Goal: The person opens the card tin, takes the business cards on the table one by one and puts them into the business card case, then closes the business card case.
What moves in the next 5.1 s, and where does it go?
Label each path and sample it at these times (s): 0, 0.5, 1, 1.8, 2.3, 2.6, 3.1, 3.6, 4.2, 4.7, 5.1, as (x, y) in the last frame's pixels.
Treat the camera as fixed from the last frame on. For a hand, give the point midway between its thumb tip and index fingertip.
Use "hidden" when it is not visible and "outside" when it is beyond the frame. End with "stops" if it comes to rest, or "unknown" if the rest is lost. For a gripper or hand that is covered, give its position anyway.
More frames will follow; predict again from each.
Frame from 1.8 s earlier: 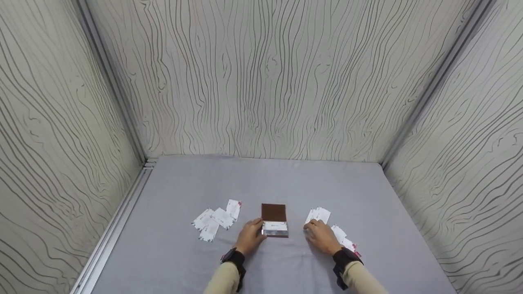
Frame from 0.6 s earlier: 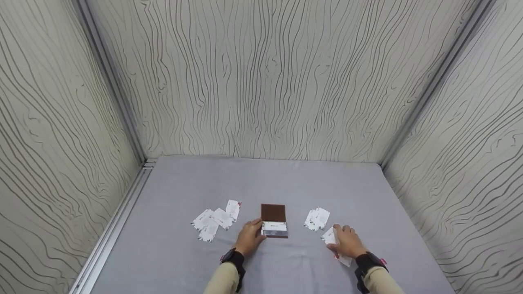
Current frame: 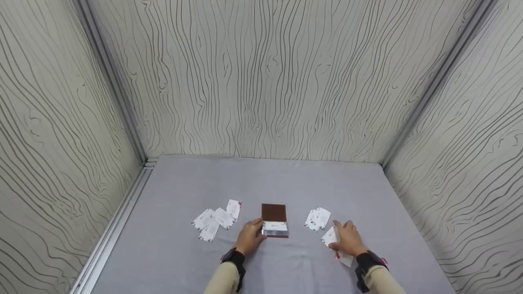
white business card with green print: (332, 237) (332, 238) (325, 235) (300, 226) (283, 221) (276, 222) (274, 223) stops
right hand: (338, 240) (344, 235) (338, 232) (316, 227) (300, 224) (293, 223) (289, 224) (291, 227) (289, 229) stops

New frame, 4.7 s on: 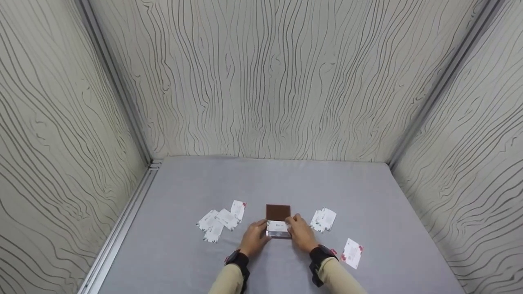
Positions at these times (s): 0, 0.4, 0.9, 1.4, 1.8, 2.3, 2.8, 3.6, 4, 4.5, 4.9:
white business card with red corners: (352, 253) (352, 253) (352, 253) (352, 253) (352, 253) (352, 253) (352, 255) (351, 255) (350, 253) (344, 243) (327, 236)
right hand: (294, 231) (294, 232) (294, 233) (306, 237) (323, 241) (344, 247) (357, 255) (359, 257) (355, 247) (349, 236) (339, 230)

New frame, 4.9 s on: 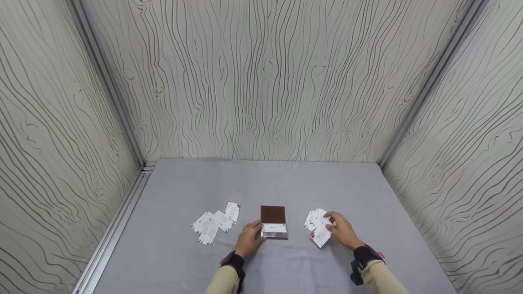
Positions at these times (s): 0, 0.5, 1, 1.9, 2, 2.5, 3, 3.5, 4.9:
white business card with red corners: (321, 234) (306, 226) (297, 224) (275, 227) (275, 227) (274, 228) (274, 223) (273, 226) (273, 228)
right hand: (332, 229) (318, 223) (309, 224) (290, 226) (289, 226) (288, 228) (288, 226) (287, 228) (288, 232)

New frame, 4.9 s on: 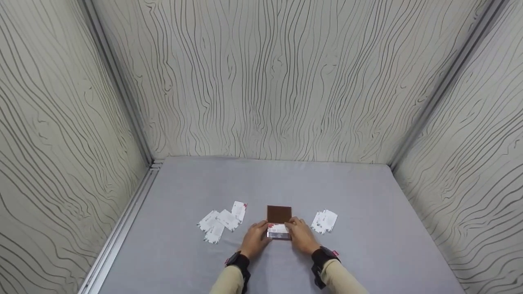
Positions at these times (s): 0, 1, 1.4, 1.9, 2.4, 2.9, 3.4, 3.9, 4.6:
white business card with green print: (328, 220) (329, 218) (327, 222) (328, 227) (329, 235) (331, 238) (328, 235) (311, 228) (293, 224)
right hand: (294, 233) (329, 232) (330, 234) (331, 237) (334, 237) (343, 235) (343, 235) (327, 229) (309, 228)

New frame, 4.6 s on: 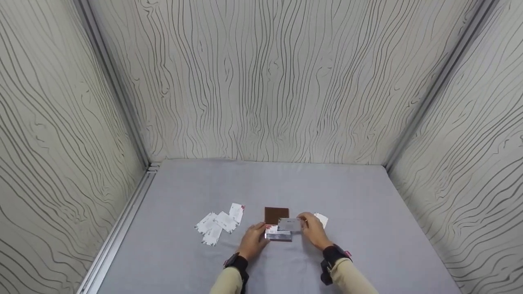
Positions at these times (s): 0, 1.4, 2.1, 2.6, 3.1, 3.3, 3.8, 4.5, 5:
white business card with green print: (290, 225) (278, 228) stops
right hand: (307, 228) (294, 230) (293, 234) (293, 234) (292, 235) (292, 237) (300, 231) (322, 234) (323, 237)

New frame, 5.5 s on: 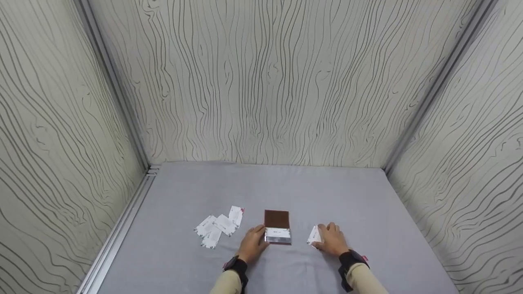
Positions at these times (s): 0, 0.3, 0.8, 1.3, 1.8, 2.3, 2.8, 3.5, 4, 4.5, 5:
white business card with green print: (316, 235) (318, 240) (319, 241) (315, 235) (298, 228) (285, 228) (280, 228) (276, 230) stops
right hand: (322, 242) (325, 244) (327, 237) (322, 229) (309, 224) (299, 227) (295, 226) (292, 233) (292, 237) (293, 238) (294, 242)

